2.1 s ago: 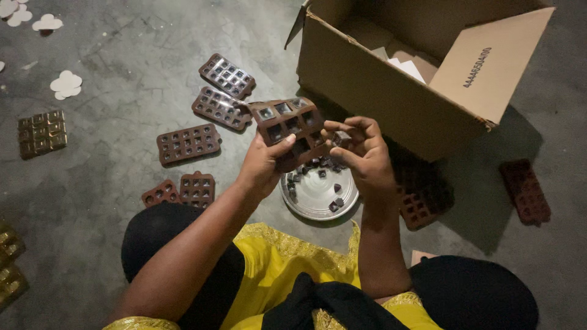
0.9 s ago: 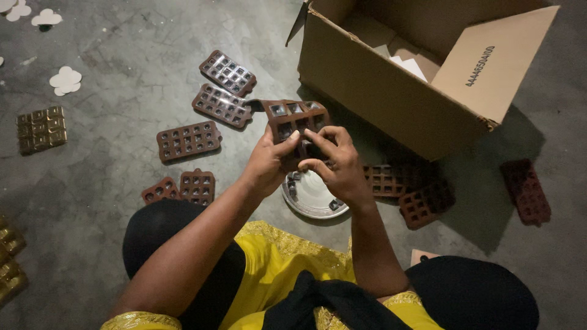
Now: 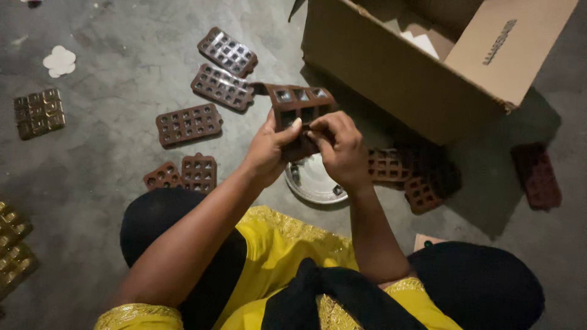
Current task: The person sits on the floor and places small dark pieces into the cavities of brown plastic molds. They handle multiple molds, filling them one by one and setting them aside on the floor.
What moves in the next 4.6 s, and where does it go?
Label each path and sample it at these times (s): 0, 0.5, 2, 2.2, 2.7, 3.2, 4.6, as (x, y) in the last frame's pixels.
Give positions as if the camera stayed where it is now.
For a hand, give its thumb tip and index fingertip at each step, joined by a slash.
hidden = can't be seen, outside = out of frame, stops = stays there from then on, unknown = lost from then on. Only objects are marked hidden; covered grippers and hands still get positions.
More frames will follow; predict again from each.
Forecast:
brown square-cavity mold: (299, 115) (283, 125) (270, 114) (271, 114) (281, 123) (300, 125) (526, 177)
left hand: (297, 123)/(297, 103) (273, 113)/(280, 111) (273, 110)/(284, 115) (274, 110)/(285, 118) (267, 113)/(280, 116) (280, 126)/(290, 122) (277, 132)/(287, 124)
right hand: (314, 134)/(317, 128) (353, 112)/(359, 109) (279, 141)/(279, 117) (280, 142)/(280, 125) (312, 122)/(311, 112) (350, 104)/(308, 109) (579, 199)/outside

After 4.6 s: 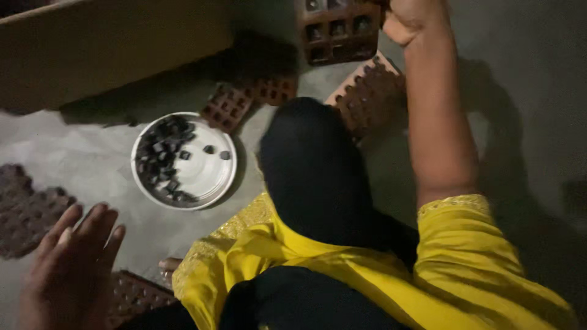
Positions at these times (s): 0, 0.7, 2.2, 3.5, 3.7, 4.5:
brown square-cavity mold: (338, 26) (388, 75) hidden hidden hidden hidden
brown square-cavity mold: (228, 105) (228, 105) (199, 65) (95, 221) (72, 219) (91, 220)
round steel plate: (183, 160) (183, 160) (183, 160) (192, 191) (184, 192) (191, 198)
left hand: (63, 237)/(80, 209) (107, 236)/(120, 216) (92, 181)/(111, 156) (16, 248)/(39, 226) (10, 254)/(30, 230) (30, 248)/(53, 225)
right hand: (385, 6)/outside (401, 78)/(424, 65) (221, 63)/(213, 46) (186, 147)/(174, 132) (176, 164)/(158, 148) (214, 189)/(189, 172)

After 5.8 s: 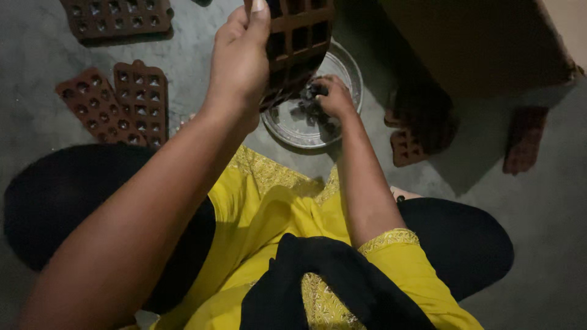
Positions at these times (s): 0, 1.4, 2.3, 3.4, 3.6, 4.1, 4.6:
brown square-cavity mold: (295, 46) (295, 54) (321, 78) (305, 62) (308, 59) (299, 60) (318, 80)
small dark piece: hidden (335, 79) (332, 53) hidden hidden hidden hidden
small dark piece: hidden hidden hidden hidden hidden (317, 91) (349, 47)
left hand: (257, 3)/(279, 11) (270, 19)/(288, 37) (319, 45)/(334, 42) (291, 31)/(298, 32) (292, 32)/(299, 31) (285, 30)/(293, 31) (303, 38)/(307, 44)
right hand: (318, 98)/(317, 82) (336, 75)/(342, 81) (340, 57)/(346, 41) (309, 100)/(314, 78) (306, 110)/(303, 89) (312, 93)/(317, 80) (344, 66)/(365, 47)

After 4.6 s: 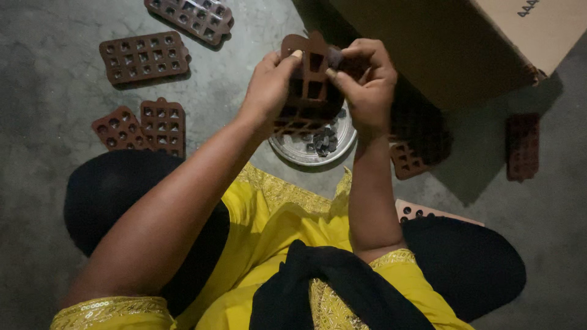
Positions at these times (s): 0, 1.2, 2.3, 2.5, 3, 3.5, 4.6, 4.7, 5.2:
brown square-cavity mold: (310, 87) (307, 90) (287, 79) (289, 78) (308, 85) (315, 79) (297, 71) (298, 69) (307, 74)
small dark piece: hidden hidden hidden hidden hidden (295, 60) (281, 48) (281, 46) (291, 44)
small dark piece: (334, 57) (321, 69) (289, 56) (294, 55) (318, 67) (320, 59) (301, 46) (302, 45) (311, 45)
small dark piece: hidden hidden hidden hidden hidden hidden (336, 62) (347, 44) (331, 73)
left hand: (295, 52)/(300, 59) (313, 68)/(311, 55) (289, 59)/(287, 56) (290, 59)/(290, 57) (308, 67)/(311, 64) (315, 73)/(312, 61) (294, 63)/(291, 52) (294, 59)/(292, 50) (299, 56)/(300, 46)
right hand: (332, 73)/(347, 55) (327, 77)/(327, 66) (320, 117)/(322, 114) (335, 82)/(337, 77) (340, 69)/(345, 57) (340, 63)/(354, 26) (337, 69)/(340, 59) (355, 54)/(355, 44) (339, 76)/(341, 61)

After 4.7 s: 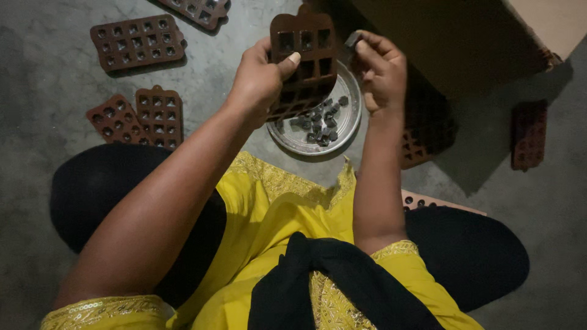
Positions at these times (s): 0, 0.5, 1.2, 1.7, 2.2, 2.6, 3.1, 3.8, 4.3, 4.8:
brown square-cavity mold: (303, 64) (312, 69) (315, 68) (318, 74) (318, 75) (320, 71) (328, 61) (303, 59) (296, 56) (295, 58)
small dark piece: (286, 41) (295, 39) hidden hidden hidden hidden hidden hidden hidden (280, 21)
small dark piece: (306, 39) (316, 39) hidden hidden hidden hidden hidden hidden hidden (299, 23)
small dark piece: (352, 39) (335, 67) (338, 71) hidden hidden hidden hidden hidden hidden hidden
small dark piece: hidden hidden hidden hidden hidden hidden hidden hidden (326, 93) (325, 56)
left hand: (298, 54)/(297, 45) (304, 50)/(305, 40) (309, 56)/(311, 38) (311, 59)/(314, 41) (313, 63)/(318, 46) (312, 59)/(314, 39) (323, 61)/(317, 29) (297, 50)/(291, 27) (289, 49)/(283, 30) (291, 51)/(287, 38)
right hand: (360, 49)/(360, 39) (344, 69)/(346, 55) (345, 72)/(347, 38) (343, 76)/(341, 45) (344, 79)/(347, 42) (338, 76)/(343, 52) (351, 62)/(358, 39) (322, 97)/(326, 86) (324, 98)/(330, 86) (329, 75)/(342, 51)

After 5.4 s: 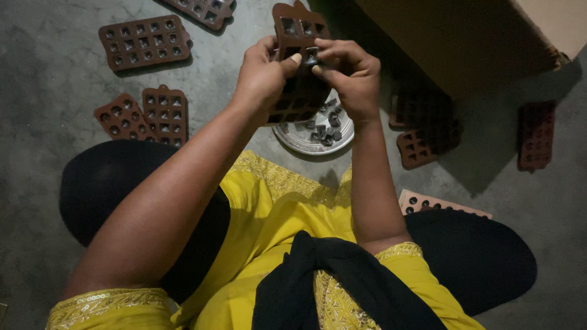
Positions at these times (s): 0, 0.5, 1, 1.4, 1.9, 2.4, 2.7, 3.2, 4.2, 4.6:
brown square-cavity mold: (299, 64) (299, 61) (301, 62) (302, 60) (295, 61) (291, 66) (289, 60) (296, 58) (304, 53) (310, 63)
left hand: (298, 56)/(294, 43) (293, 50)/(294, 42) (298, 54)/(299, 43) (298, 56)/(297, 43) (287, 45)/(289, 41) (282, 43)/(285, 42) (274, 35)/(284, 44) (285, 31)/(300, 42) (295, 34)/(296, 30) (283, 24)/(290, 34)
right hand: (315, 72)/(321, 54) (318, 70)/(322, 46) (315, 74)/(319, 49) (311, 66)/(317, 47) (337, 68)/(340, 62) (322, 111)/(322, 106) (317, 124)/(316, 117) (344, 43)/(349, 43) (343, 53)/(341, 43) (314, 120)/(318, 116)

